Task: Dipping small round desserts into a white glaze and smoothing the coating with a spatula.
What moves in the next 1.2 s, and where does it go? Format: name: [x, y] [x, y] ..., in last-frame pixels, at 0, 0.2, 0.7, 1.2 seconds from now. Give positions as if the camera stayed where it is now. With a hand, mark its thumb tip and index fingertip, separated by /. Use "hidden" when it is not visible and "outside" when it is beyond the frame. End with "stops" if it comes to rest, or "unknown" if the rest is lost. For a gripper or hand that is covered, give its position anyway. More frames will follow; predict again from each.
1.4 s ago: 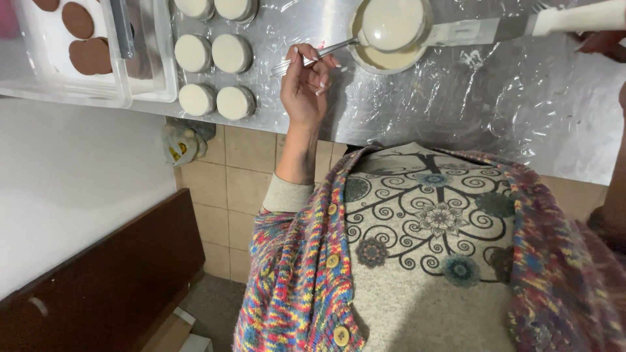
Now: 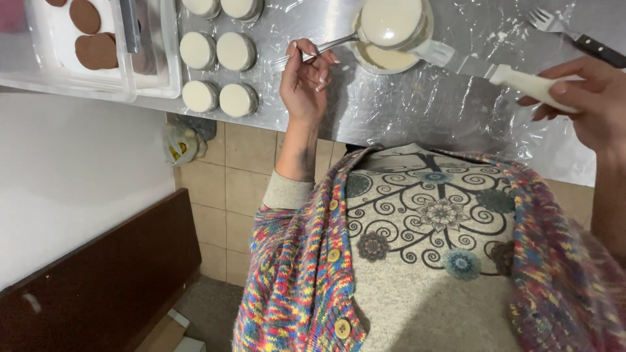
white-handled offset spatula: [494, 72] [484, 81] [540, 67] [494, 72]
right hand: [558, 82]/[550, 75] [512, 91]/[511, 84] [555, 88]/[552, 83] [511, 100]/[514, 82]

